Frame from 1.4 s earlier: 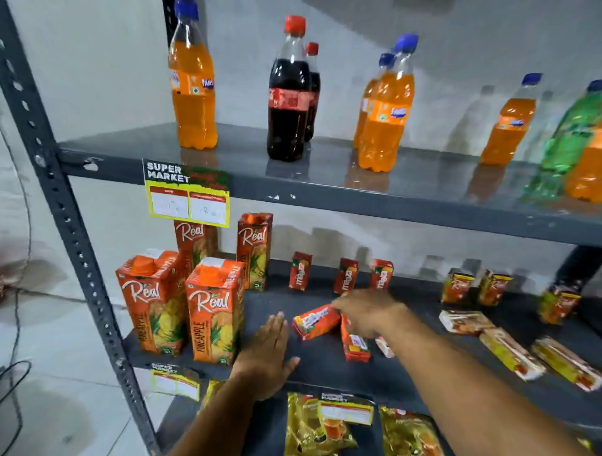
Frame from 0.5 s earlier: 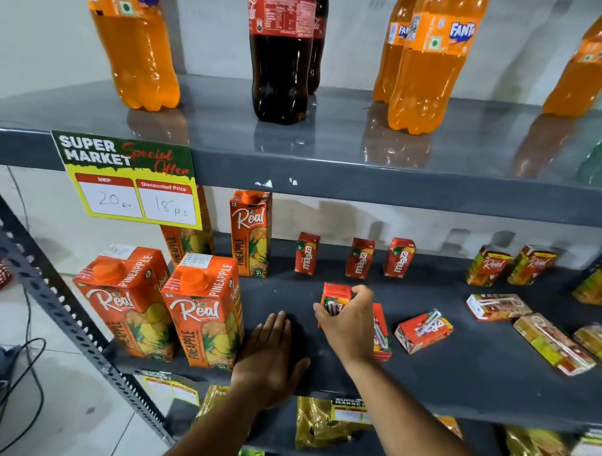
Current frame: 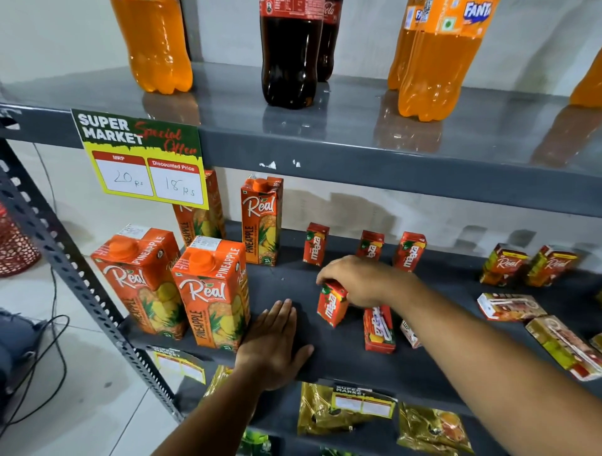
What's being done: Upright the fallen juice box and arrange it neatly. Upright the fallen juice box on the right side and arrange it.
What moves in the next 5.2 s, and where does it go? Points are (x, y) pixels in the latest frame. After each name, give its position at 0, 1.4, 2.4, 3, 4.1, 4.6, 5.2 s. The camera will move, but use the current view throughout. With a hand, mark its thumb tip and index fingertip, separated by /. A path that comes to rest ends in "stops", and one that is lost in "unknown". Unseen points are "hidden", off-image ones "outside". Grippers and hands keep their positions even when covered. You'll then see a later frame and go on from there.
small red Maaza juice box: (378, 328) (378, 312) stops
small red Maaza juice box: (411, 334) (411, 334) (426, 328) (436, 332) (431, 321) stops
small Real juice box: (597, 341) (597, 341) (597, 341) (597, 341) (597, 341) outside outside
left hand: (311, 343)/(292, 300) (311, 344)/(292, 302) (310, 343)/(292, 302) (309, 344)/(292, 303) (321, 354)/(296, 325) (520, 378)/(482, 339) (517, 381)/(479, 341)
right hand: (344, 295)/(316, 278) (391, 301)/(365, 289) (447, 342)/(426, 301) (436, 332)/(419, 313) (544, 327)/(551, 295) outside outside

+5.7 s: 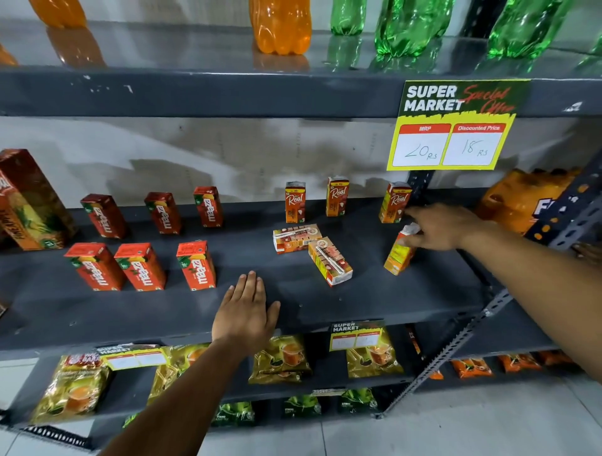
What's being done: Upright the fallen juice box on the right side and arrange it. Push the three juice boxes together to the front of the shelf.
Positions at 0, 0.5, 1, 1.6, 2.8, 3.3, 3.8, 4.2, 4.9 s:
small Real juice box: (330, 260) (330, 260) (342, 245) (355, 252) (352, 246) stops
small Real juice box: (296, 238) (296, 238) (296, 238) (296, 238) (287, 242) (299, 242) (295, 251) (293, 261) (292, 263)
left hand: (275, 299)/(258, 274) (276, 299)/(258, 272) (276, 298)/(257, 273) (277, 299)/(258, 273) (277, 301)/(255, 272) (276, 301)/(254, 273) (276, 302)/(254, 273) (276, 302)/(254, 273) (289, 297)/(263, 264)
right hand: (398, 241)/(405, 220) (343, 246)/(358, 229) (361, 243)/(341, 228) (361, 248)/(346, 222) (295, 250)/(289, 232) (278, 252)/(311, 245) (291, 247)/(288, 232) (301, 242)/(281, 240) (422, 254)/(433, 201)

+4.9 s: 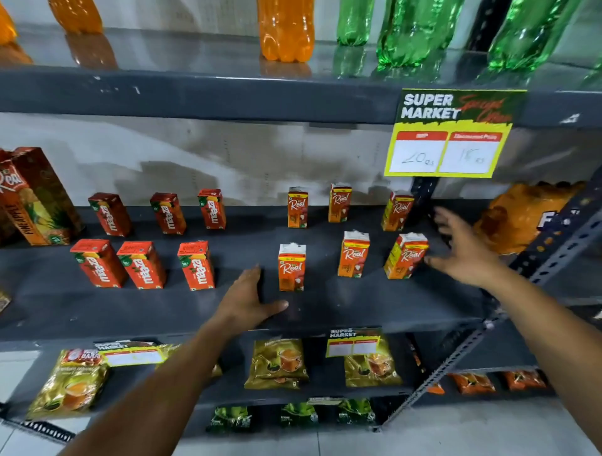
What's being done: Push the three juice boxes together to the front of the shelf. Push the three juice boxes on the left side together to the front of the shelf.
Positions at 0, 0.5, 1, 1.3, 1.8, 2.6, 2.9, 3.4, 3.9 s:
small Real juice box: (405, 256) (397, 255) (379, 256) (385, 267) (397, 293) stops
small Real juice box: (354, 255) (354, 255) (355, 252) (360, 265) (372, 293) (371, 295) stops
small Real juice box: (292, 267) (308, 259) (330, 256) (333, 268) (342, 293) stops
left hand: (287, 301)/(263, 267) (320, 286)/(312, 263) (341, 282)/(335, 257) (346, 296)/(337, 270) (358, 321)/(344, 293) (356, 330)/(337, 279) (341, 339)/(317, 270) (131, 321)/(93, 292) (108, 283)/(105, 245)
right hand: (422, 263)/(435, 210) (387, 278)/(387, 262) (364, 285)/(366, 254) (367, 299)/(365, 269) (378, 323)/(376, 300) (383, 333)/(387, 264) (415, 337)/(447, 280) (271, 372)/(270, 341) (195, 283)/(208, 253)

